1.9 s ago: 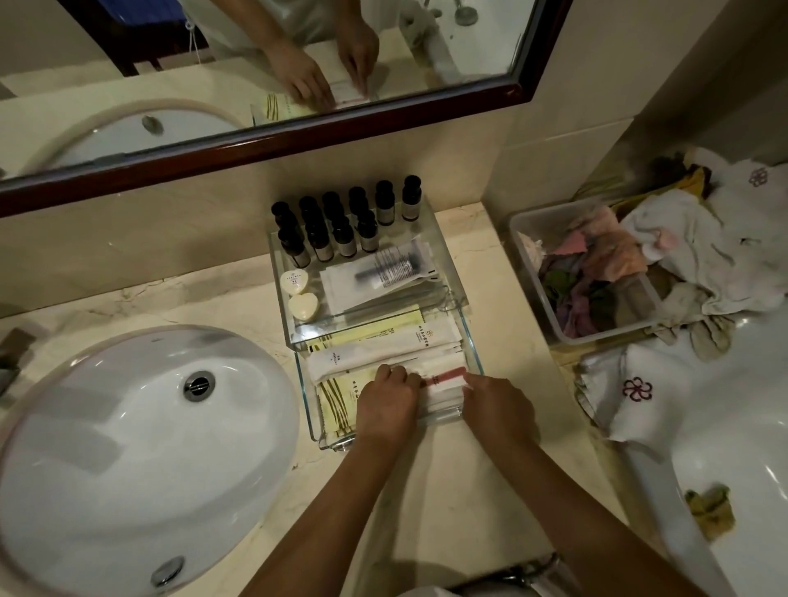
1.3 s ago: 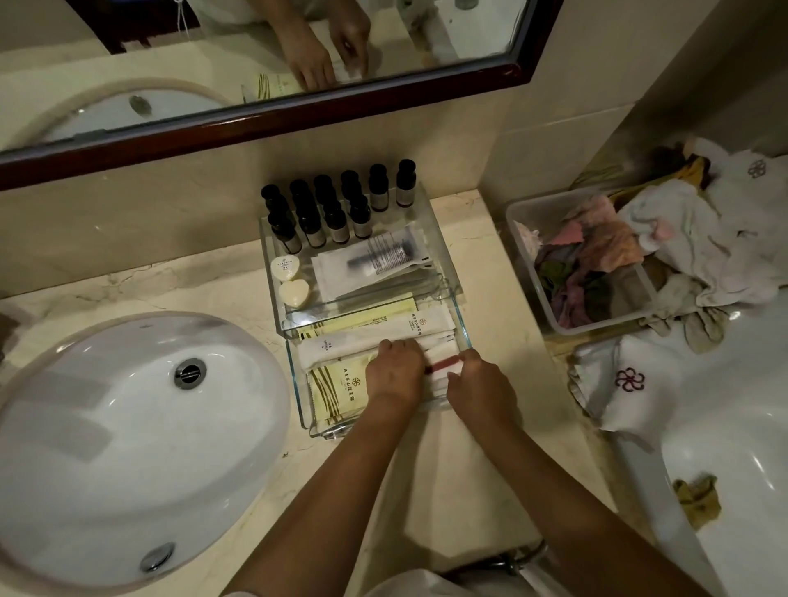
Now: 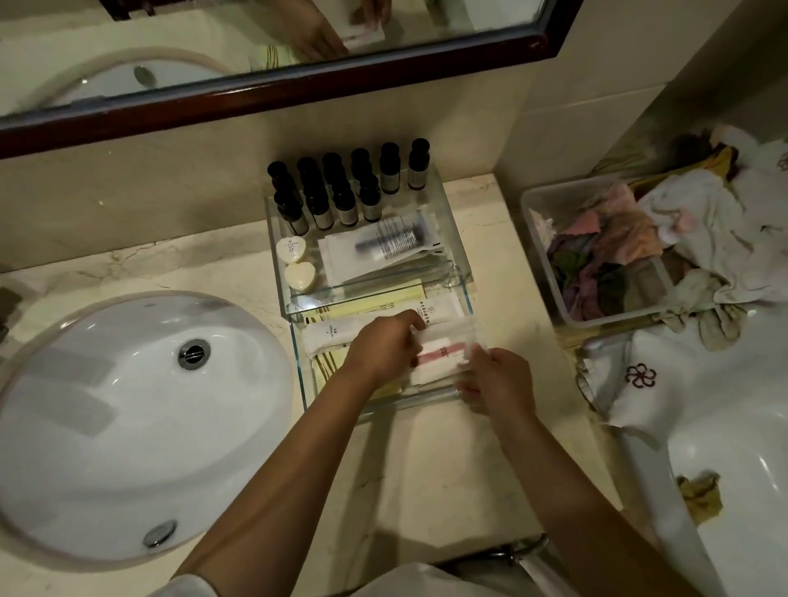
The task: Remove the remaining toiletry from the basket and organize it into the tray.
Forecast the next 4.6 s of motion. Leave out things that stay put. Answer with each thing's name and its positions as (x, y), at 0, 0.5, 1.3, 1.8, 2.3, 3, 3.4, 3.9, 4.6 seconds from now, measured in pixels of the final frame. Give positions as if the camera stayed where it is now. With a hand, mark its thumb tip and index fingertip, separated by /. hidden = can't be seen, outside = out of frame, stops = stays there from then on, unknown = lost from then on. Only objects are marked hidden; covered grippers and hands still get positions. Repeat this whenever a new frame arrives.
small clear packet with red stripe: (440, 356) (445, 360) (441, 358) (419, 365) (419, 365) hidden hidden hidden hidden
left hand: (416, 338)/(423, 321) (433, 346)/(416, 326) (413, 391)/(410, 380) (372, 407)/(346, 379) (309, 378)/(282, 358) outside unknown
right hand: (467, 344)/(461, 365) (464, 354)/(483, 358) (468, 400)/(452, 387) (407, 431)/(375, 383) (418, 354)/(398, 337) outside unknown

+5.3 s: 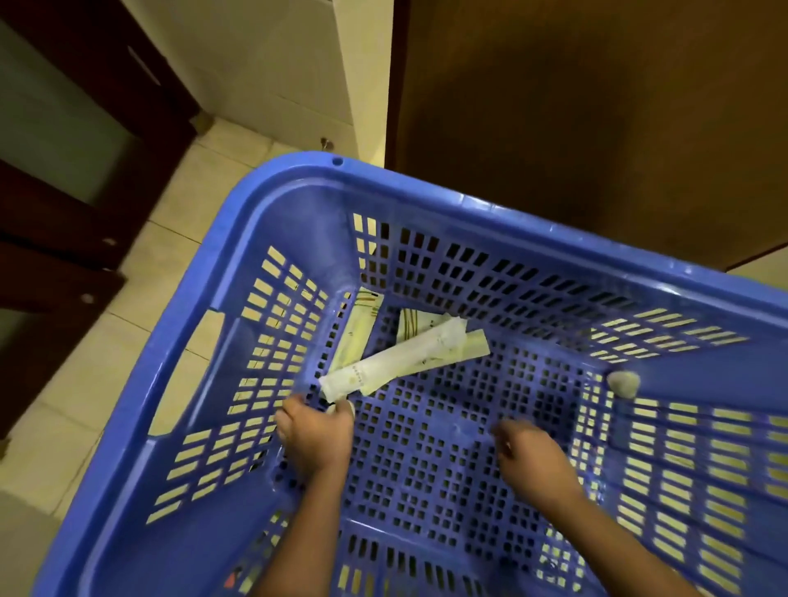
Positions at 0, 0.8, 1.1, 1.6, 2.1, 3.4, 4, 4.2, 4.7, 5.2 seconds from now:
short yellow sachet: (422, 324) (422, 324) (422, 324) (425, 332) (452, 342) (478, 383) (536, 413) (671, 503) hidden hidden
long yellow toiletry packet: hidden hidden hidden hidden (473, 335) (467, 423) (523, 478) outside hidden hidden
long yellow toiletry packet: (433, 357) (433, 357) (415, 359) (408, 362) (406, 373) (440, 361) (489, 424) (574, 494) hidden hidden
long white toiletry packet: (394, 359) (400, 389) (411, 388) (418, 406) stops
left hand: (342, 399)/(300, 399) (361, 350)/(344, 336) (395, 354)/(368, 343) (402, 375)/(384, 361) (408, 383)/(409, 372) (422, 376)/(405, 358) (497, 441)/(511, 424) (623, 580)/(616, 512) unknown
right hand: (501, 435)/(486, 421) (455, 410)/(445, 392) (457, 374)/(447, 369) (441, 346)/(437, 305) (472, 354)/(466, 354) (488, 399)/(498, 398) (534, 432)/(568, 452) (648, 533)/(691, 570) unknown

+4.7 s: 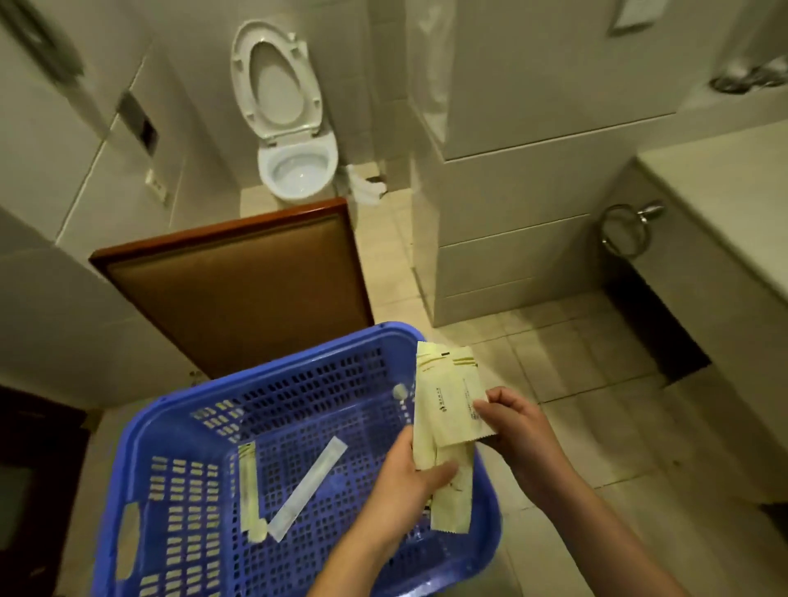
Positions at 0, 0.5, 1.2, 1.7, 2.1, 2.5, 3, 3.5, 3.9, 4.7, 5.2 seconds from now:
short yellow sachet: (457, 399) outside outside outside outside outside outside outside outside outside outside
long yellow toiletry packet: (452, 455) outside outside outside outside outside outside outside outside outside outside
long yellow toiletry packet: (426, 418) outside outside outside outside outside outside outside outside outside outside
left hand: (455, 458)/(446, 422) outside outside outside outside outside outside outside outside outside outside
right hand: (470, 404)/(473, 410) outside outside outside outside outside outside outside outside outside outside

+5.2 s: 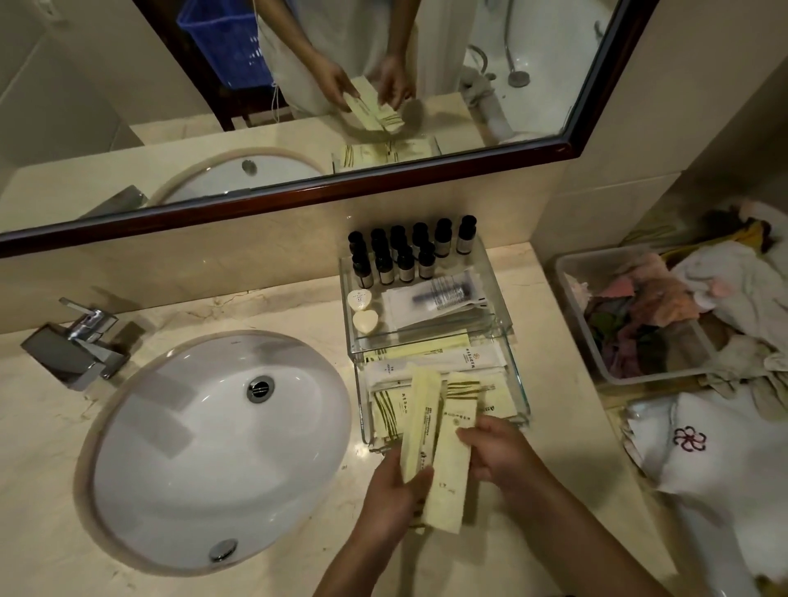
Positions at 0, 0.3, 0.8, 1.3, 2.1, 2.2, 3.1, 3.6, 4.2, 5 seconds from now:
long yellow toiletry packet: (452, 463) (446, 383) (419, 348) (419, 344) (419, 335) (419, 335) (419, 335) (419, 335) (419, 335) hidden
long yellow toiletry packet: (421, 431) (360, 389) (303, 385) (356, 363) (422, 356) (418, 359) (415, 350) stops
left hand: (431, 463)/(430, 442) (372, 410)/(376, 409) (317, 394)/(322, 395) (355, 389)/(359, 388) (371, 360)/(369, 356) (366, 366)/(364, 361) (398, 375)/(393, 365) (397, 383)/(390, 385) (399, 458)/(401, 443) (360, 475)/(352, 455)
right hand: (456, 430)/(444, 423) (453, 381)/(450, 381) (422, 351)/(418, 354) (420, 348)/(428, 362) (470, 359)/(475, 355) (467, 358)/(471, 353) (458, 353)/(450, 346) (455, 380)/(453, 374) (480, 413)/(469, 402) (420, 422)/(413, 418)

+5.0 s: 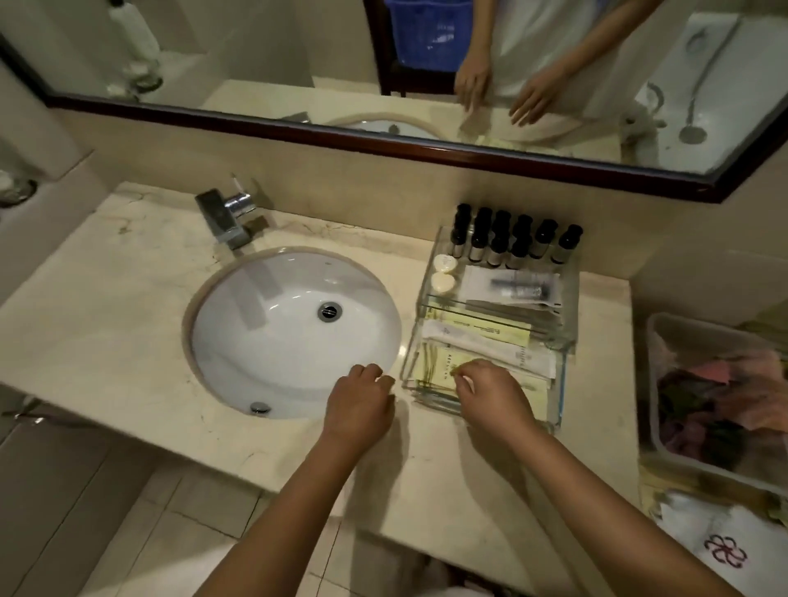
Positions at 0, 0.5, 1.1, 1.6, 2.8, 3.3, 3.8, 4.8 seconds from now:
left hand: (391, 389)/(390, 375) outside unknown
right hand: (458, 372)/(452, 370) (33, 558)/(35, 549) unknown

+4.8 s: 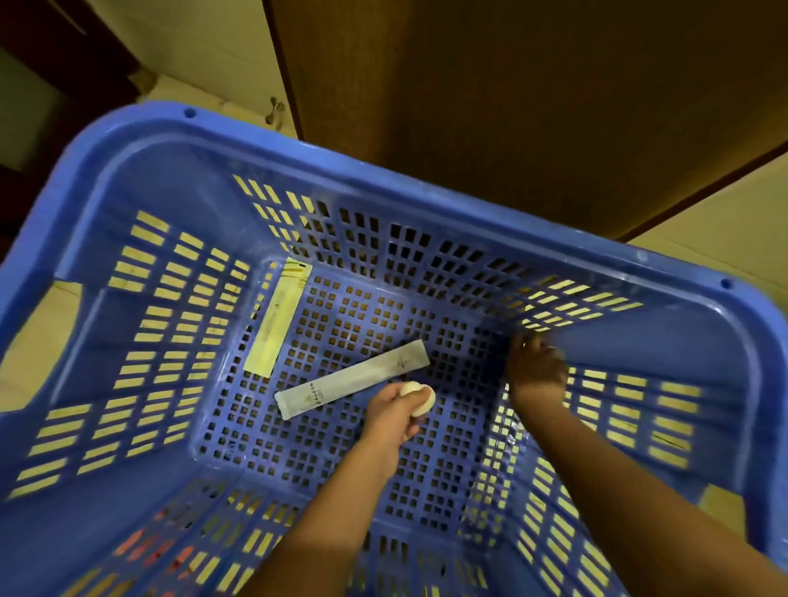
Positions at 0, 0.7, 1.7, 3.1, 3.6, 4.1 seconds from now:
round wrapped soap: (417, 398) (419, 391) hidden hidden hidden outside
round wrapped soap: (542, 354) (468, 370) hidden hidden hidden outside
right hand: (530, 357)/(527, 336) (468, 348)/(465, 363) unknown

